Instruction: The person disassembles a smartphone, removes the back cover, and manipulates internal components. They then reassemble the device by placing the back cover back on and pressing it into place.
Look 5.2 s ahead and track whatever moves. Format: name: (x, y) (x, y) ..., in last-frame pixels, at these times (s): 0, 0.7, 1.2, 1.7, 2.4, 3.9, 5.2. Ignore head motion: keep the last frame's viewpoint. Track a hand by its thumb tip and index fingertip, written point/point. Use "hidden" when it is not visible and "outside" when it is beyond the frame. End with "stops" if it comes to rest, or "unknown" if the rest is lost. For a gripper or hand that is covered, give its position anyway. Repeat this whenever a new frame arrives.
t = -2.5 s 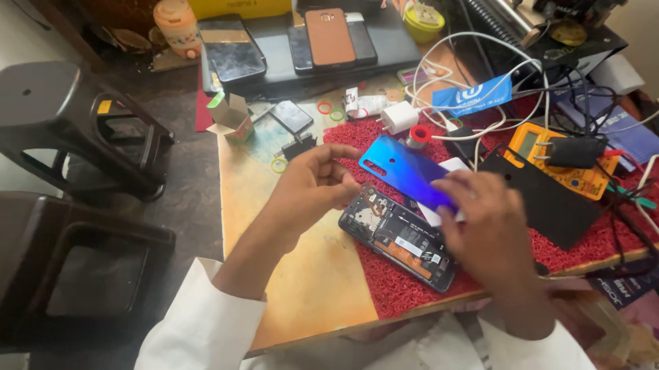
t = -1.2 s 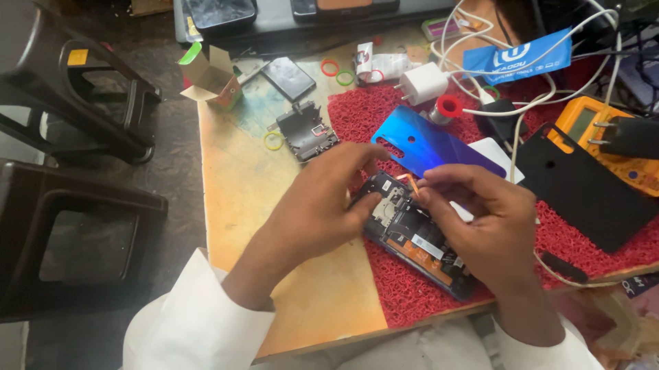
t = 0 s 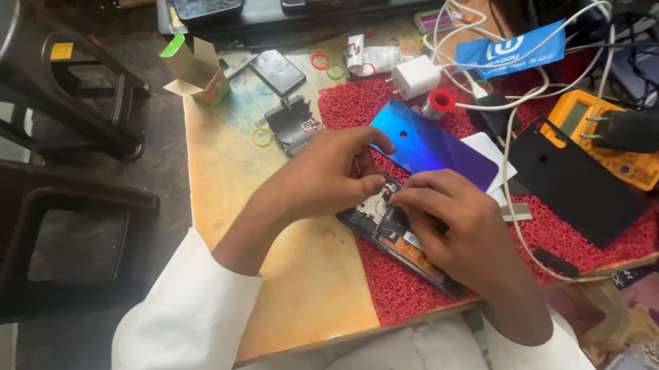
fingerprint sensor with orange flex cable: (389, 192) (383, 190) (382, 198) (381, 199) (381, 201) (374, 208) (379, 203)
left hand: (379, 183)/(390, 155) (372, 182)/(377, 166) (368, 201)/(368, 187) (367, 203)/(365, 189) (379, 246)/(372, 208) (372, 249)/(355, 198) (373, 253)/(362, 208)
right hand: (407, 208)/(399, 194) (408, 211)/(396, 195) (411, 215)/(398, 197) (417, 226)/(396, 199) (413, 227)/(393, 196) (391, 213)/(390, 195) (411, 228)/(392, 197)

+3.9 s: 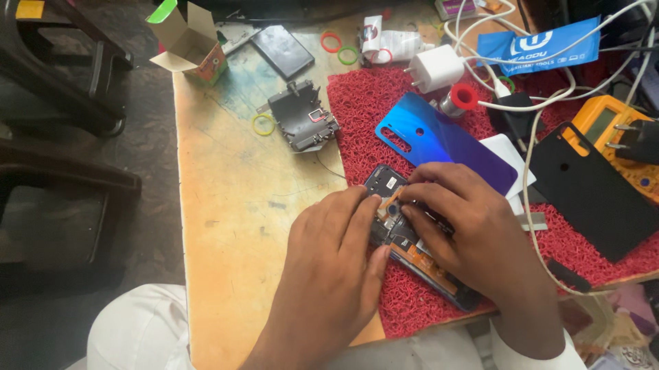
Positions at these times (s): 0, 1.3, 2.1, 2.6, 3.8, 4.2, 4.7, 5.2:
left hand: (386, 252)/(370, 196) (386, 256)/(377, 207) (372, 235)/(367, 216) (383, 262)/(364, 213) (377, 270)/(359, 215) (377, 269)/(358, 213) (379, 267)/(360, 212) (379, 268)/(364, 214)
right hand: (406, 212)/(405, 193) (426, 229)/(408, 195) (419, 238)/(403, 203) (402, 209)/(398, 192) (428, 215)/(411, 192) (410, 238)/(392, 198) (401, 205)/(396, 177) (412, 207)/(409, 190)

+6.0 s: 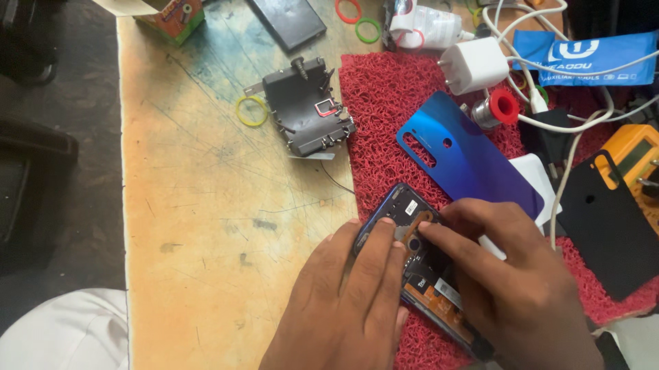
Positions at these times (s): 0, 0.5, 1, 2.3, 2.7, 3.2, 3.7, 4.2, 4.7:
smartphone with removable back: (428, 272) (428, 272) (428, 272) (428, 272) (428, 272) (428, 272) (428, 272) (447, 280) (451, 263)
fingerprint sensor with orange flex cable: (414, 232) (415, 237) (415, 237) (414, 239) (414, 242) (419, 240) (422, 240) (419, 247) (424, 240)
left hand: (405, 321)/(391, 247) (405, 323)/(392, 249) (405, 323)/(391, 245) (402, 316)/(384, 242) (401, 318)/(386, 241) (405, 318)/(387, 243) (404, 318)/(392, 240) (397, 305)/(389, 219) (390, 272)/(379, 186)
right hand: (460, 265)/(430, 229) (463, 266)/(431, 230) (444, 283)/(431, 231) (443, 266)/(432, 234) (442, 268)/(427, 236) (447, 269)/(434, 238) (459, 268)/(433, 231) (439, 333)/(473, 246) (452, 323)/(473, 240)

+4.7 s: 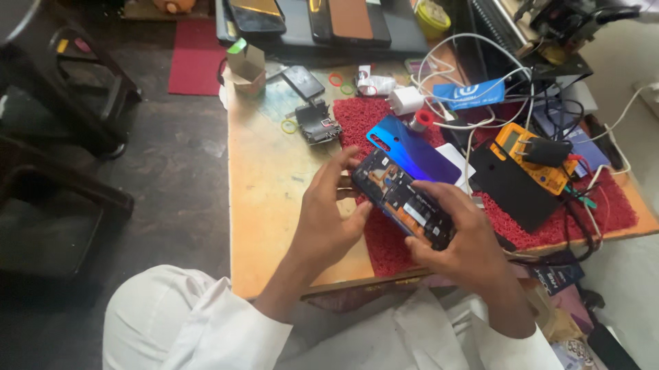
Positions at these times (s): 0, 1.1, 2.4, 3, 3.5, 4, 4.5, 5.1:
smartphone with removable back: (405, 199) (412, 205) (437, 199) (429, 207) (409, 232) (388, 245) stops
fingerprint sensor with orange flex cable: (383, 178) hidden hidden hidden (378, 209) (360, 230) stops
left hand: (369, 208)/(357, 153) (405, 200)/(390, 155) (430, 204)/(412, 145) (419, 203)/(408, 154) (343, 200)/(370, 174) (365, 215)/(362, 187) (347, 200)/(363, 189) (340, 195)/(358, 191)
right hand: (412, 242)/(417, 185) (434, 192)/(407, 187) (497, 183)/(443, 167) (465, 216)/(430, 176) (397, 263)/(428, 209) (384, 278)/(405, 218) (378, 283)/(405, 214) (375, 281)/(402, 208)

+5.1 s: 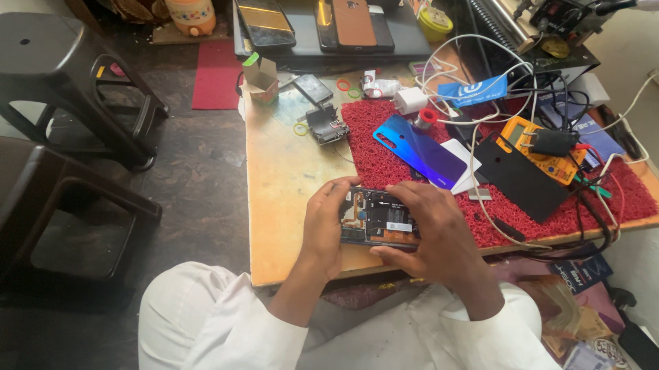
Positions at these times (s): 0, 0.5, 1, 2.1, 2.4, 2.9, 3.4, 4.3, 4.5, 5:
blue-purple phone back cover: (419, 152) (419, 152) (419, 152) (419, 152) (419, 152) (419, 152) (419, 152) (419, 128) (415, 122) (362, 179)
smartphone with removable back: (383, 217) (380, 216) (377, 212) (441, 156) (432, 161) (405, 160) (345, 183) (355, 193) (357, 194) (359, 187)
fingerprint sensor with orange flex cable: (357, 210) (355, 210) (356, 204) hidden hidden hidden (321, 166) (329, 176) (333, 175) hidden
left hand: (342, 183)/(358, 180) (330, 177)/(356, 181) (323, 173)/(350, 177) (435, 227)/(419, 175) (432, 224)/(417, 174) (414, 203)/(408, 164) (324, 188)/(344, 179) (305, 190)/(354, 185) (320, 191)/(355, 186) (333, 191)/(360, 184)
right hand: (376, 252)/(392, 186) (374, 248)/(390, 187) (375, 243)/(387, 179) (481, 154)/(432, 142) (462, 161)/(426, 144) (405, 186)/(413, 149) (419, 167)/(437, 134) (429, 144)/(429, 138) (426, 147)/(421, 134) (368, 207)/(364, 171)

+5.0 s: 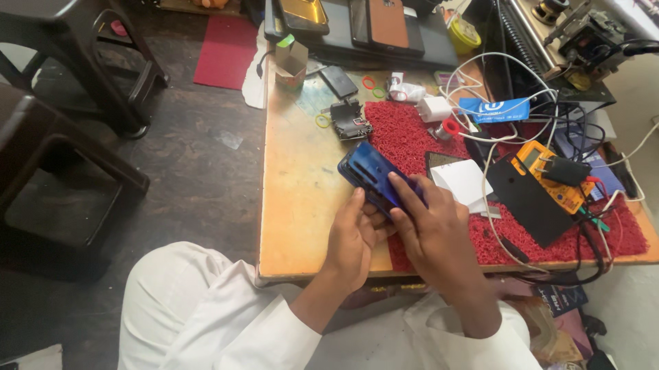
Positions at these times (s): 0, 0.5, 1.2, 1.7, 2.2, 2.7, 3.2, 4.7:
blue-purple phone back cover: (384, 183) (386, 184) (389, 186) (393, 200) (393, 203) (398, 202) (418, 230) (444, 279)
smartphone with removable back: (383, 191) (385, 189) (387, 190) (392, 203) (392, 205) (396, 204) (418, 231) (438, 279)
left hand: (357, 191)/(384, 188) (361, 190)/(383, 187) (363, 193)/(384, 185) (359, 192)/(378, 185) (370, 195)/(380, 184) (370, 196)/(383, 184) (378, 203)/(409, 209) (412, 244)/(428, 213)
right hand: (394, 212)/(394, 175) (381, 219)/(391, 177) (385, 225)/(398, 180) (436, 222)/(414, 214) (434, 229)/(415, 213) (440, 241)/(421, 213) (431, 284)/(444, 244) (474, 242)/(456, 230)

